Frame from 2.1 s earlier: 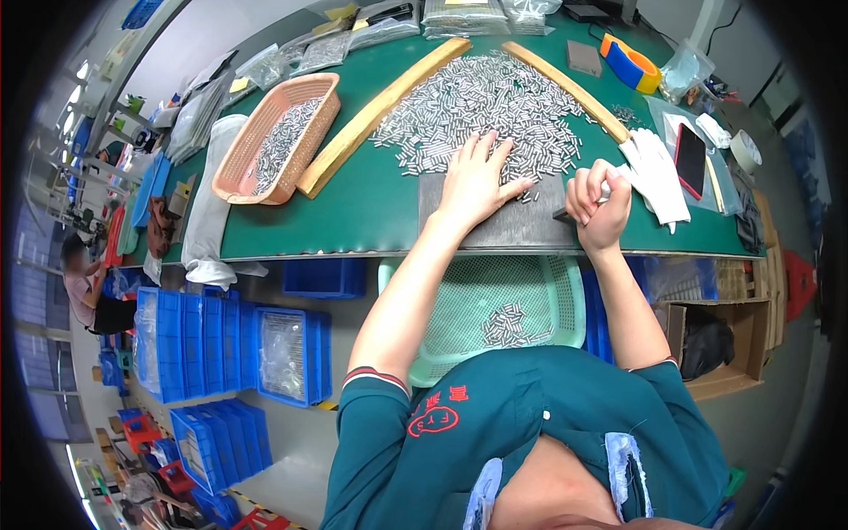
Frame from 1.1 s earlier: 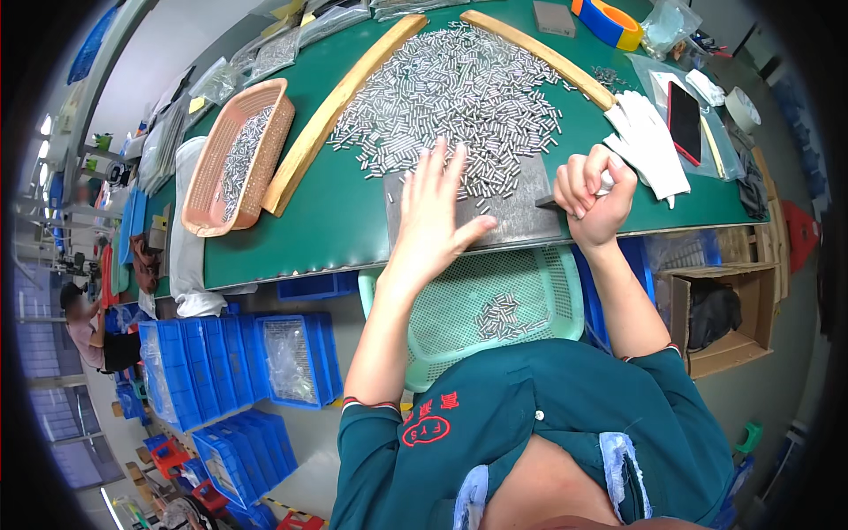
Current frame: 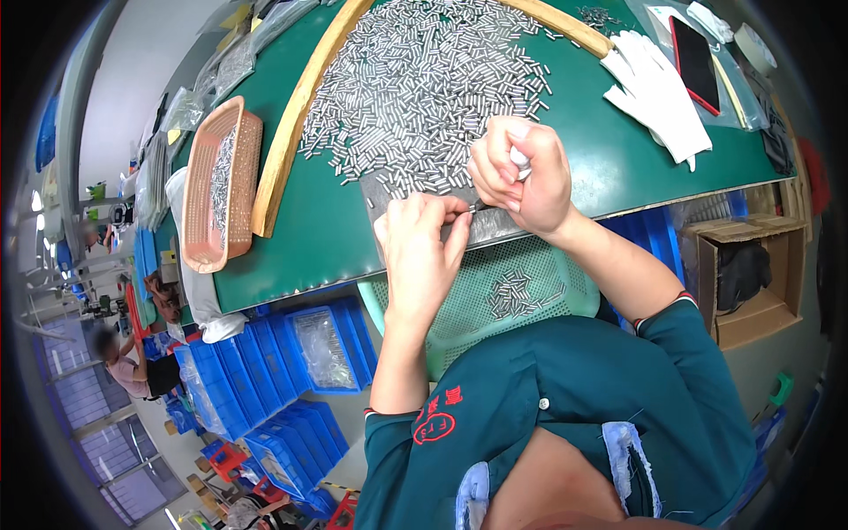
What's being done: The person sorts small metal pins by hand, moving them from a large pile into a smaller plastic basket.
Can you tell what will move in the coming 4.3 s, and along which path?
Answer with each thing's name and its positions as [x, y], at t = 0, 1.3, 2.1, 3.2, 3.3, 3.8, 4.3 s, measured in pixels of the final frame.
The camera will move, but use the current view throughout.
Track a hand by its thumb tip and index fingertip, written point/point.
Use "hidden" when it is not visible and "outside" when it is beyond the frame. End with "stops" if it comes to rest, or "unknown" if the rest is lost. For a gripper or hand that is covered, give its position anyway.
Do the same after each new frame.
white-handled tool with dark tip: [513, 171] [525, 172] [521, 171] [559, 137] [542, 129] [515, 94] [487, 94]
green plastic mesh basket: [480, 291] [480, 291] [480, 291] [480, 291] [480, 291] [457, 277] [466, 250]
left hand: [465, 219]/[460, 212] [460, 220]/[453, 210] [460, 221]/[457, 215] [496, 212]/[490, 212] [497, 228]/[487, 231] [407, 295]/[370, 288] [409, 279]/[381, 261]
right hand: [514, 125]/[512, 172] [532, 120]/[530, 172] [523, 130]/[516, 175] [551, 92]/[558, 129] [540, 86]/[553, 120] [501, 47]/[509, 72] [447, 53]/[424, 38]

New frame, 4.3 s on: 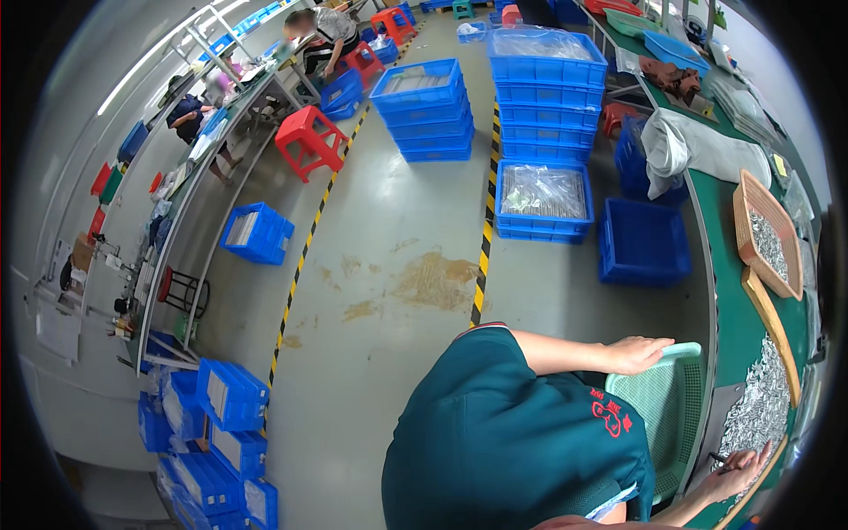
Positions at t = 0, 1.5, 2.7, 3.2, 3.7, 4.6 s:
white-handled tool with dark tip: [731, 464] [718, 478] [721, 483] [724, 459] [721, 470] [730, 454]
green plastic mesh basket: [659, 417] [634, 428] [649, 421] [615, 419] [635, 430] [635, 430]
small metal pin: hidden hidden hidden hidden [717, 402] [700, 413]
left hand: [654, 362]/[670, 339] [637, 369]/[638, 362] [686, 342]/[686, 347] [635, 351]/[672, 330] [712, 400]/[717, 396] [698, 406]/[701, 401]
right hand: [760, 454]/[768, 440] [748, 480]/[731, 485] [751, 483]/[734, 485] [750, 459]/[727, 462] [741, 469]/[721, 465] [742, 458]/[725, 455]

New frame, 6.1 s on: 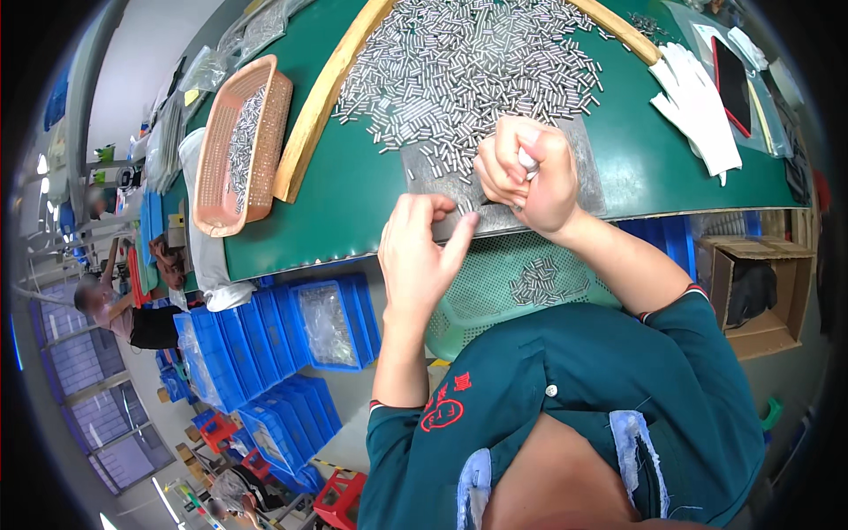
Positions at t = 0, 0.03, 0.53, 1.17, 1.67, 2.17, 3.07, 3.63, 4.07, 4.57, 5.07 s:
small metal pin: [466, 209] [466, 210] [476, 207] [472, 208] [494, 240] hidden hidden hidden hidden hidden hidden
small metal pin: hidden hidden hidden hidden hidden [466, 182] [478, 202] stops
left hand: [467, 216]/[454, 211] [468, 217]/[451, 212] [468, 217]/[460, 215] [466, 216]/[455, 213] [478, 234]/[471, 226] [459, 193]/[455, 181] [472, 212]/[465, 204] stops

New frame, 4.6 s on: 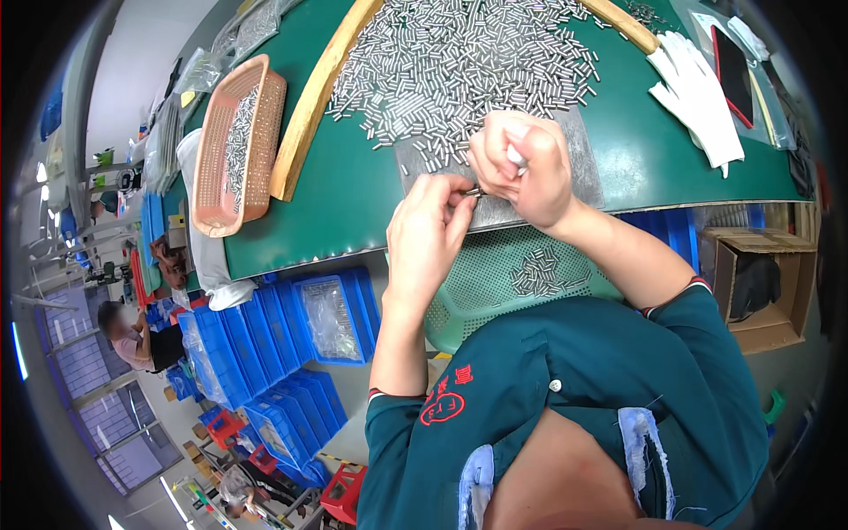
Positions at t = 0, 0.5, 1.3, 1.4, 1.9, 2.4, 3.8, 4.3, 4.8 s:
left hand: [469, 202]/[463, 194] [466, 204]/[460, 197] [470, 205]/[462, 203] [471, 208]/[462, 205] [428, 174]/[416, 176] [464, 207]/[456, 200] [465, 208]/[458, 200] [469, 211]/[463, 208] [471, 210]/[465, 206]
right hand: [509, 138]/[509, 175] [532, 121]/[527, 166] [521, 129]/[515, 175] [517, 130]/[513, 175] [523, 125]/[517, 173] [521, 125]/[517, 169] [525, 127]/[520, 168] [526, 119]/[526, 167] [502, 146]/[508, 185]

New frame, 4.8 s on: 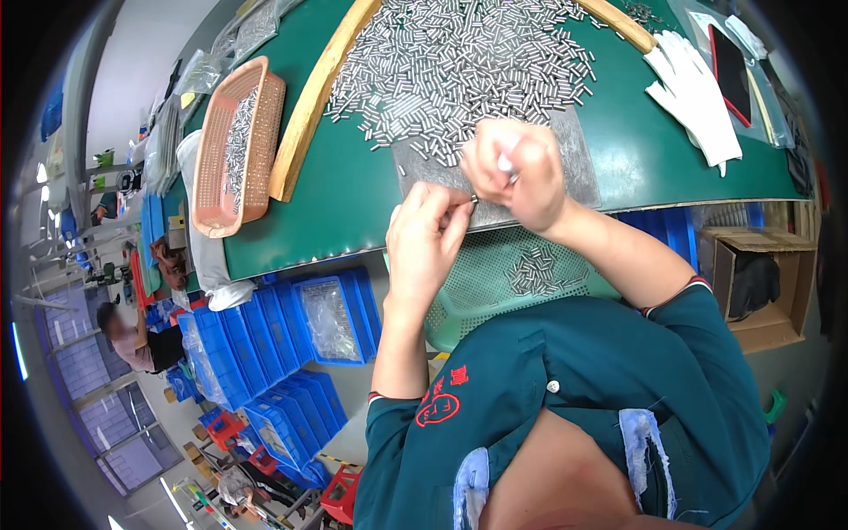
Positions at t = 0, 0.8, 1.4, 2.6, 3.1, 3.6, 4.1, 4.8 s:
white-handled tool with dark tip: [502, 168] [520, 161] [505, 193] [519, 161] [492, 181] [522, 161] stops
small metal pin: hidden hidden hidden hidden hidden hidden [426, 159] [472, 193]
left hand: [469, 210]/[463, 207] [457, 202]/[451, 195] [465, 207]/[457, 204] [465, 210]/[459, 202] [465, 207]/[457, 204] [397, 182]/[394, 169] [421, 168]/[417, 159] [465, 201]/[456, 196]
right hand: [498, 147]/[505, 185] [523, 126]/[518, 169] [502, 162]/[509, 197] [520, 126]/[516, 169] [489, 154]/[497, 189] [524, 124]/[517, 168] stops

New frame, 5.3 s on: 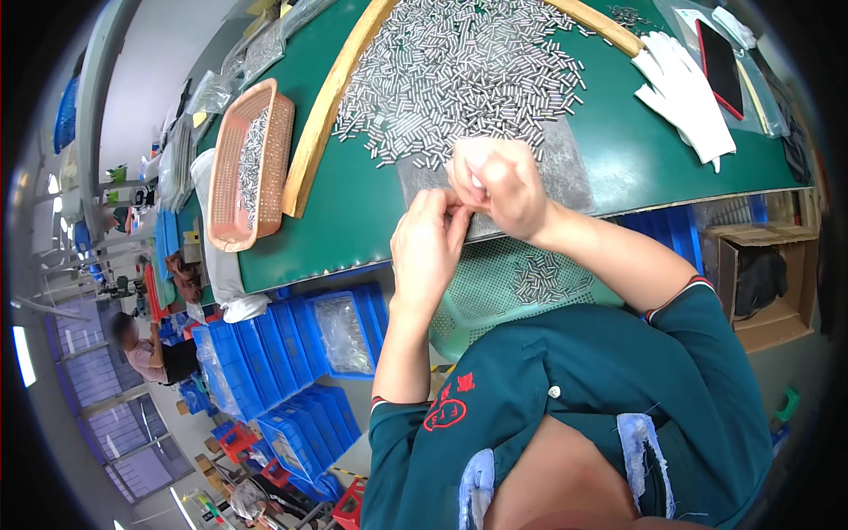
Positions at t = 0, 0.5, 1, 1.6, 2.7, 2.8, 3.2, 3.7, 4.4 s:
white-handled tool with dark tip: [478, 182] [510, 164] [513, 168] [502, 171] [517, 167] [519, 166] [504, 175] [508, 171] [514, 166]
right hand: [478, 156]/[484, 190] [512, 131]/[509, 171] [507, 137]/[509, 175] [497, 148]/[500, 188] unknown

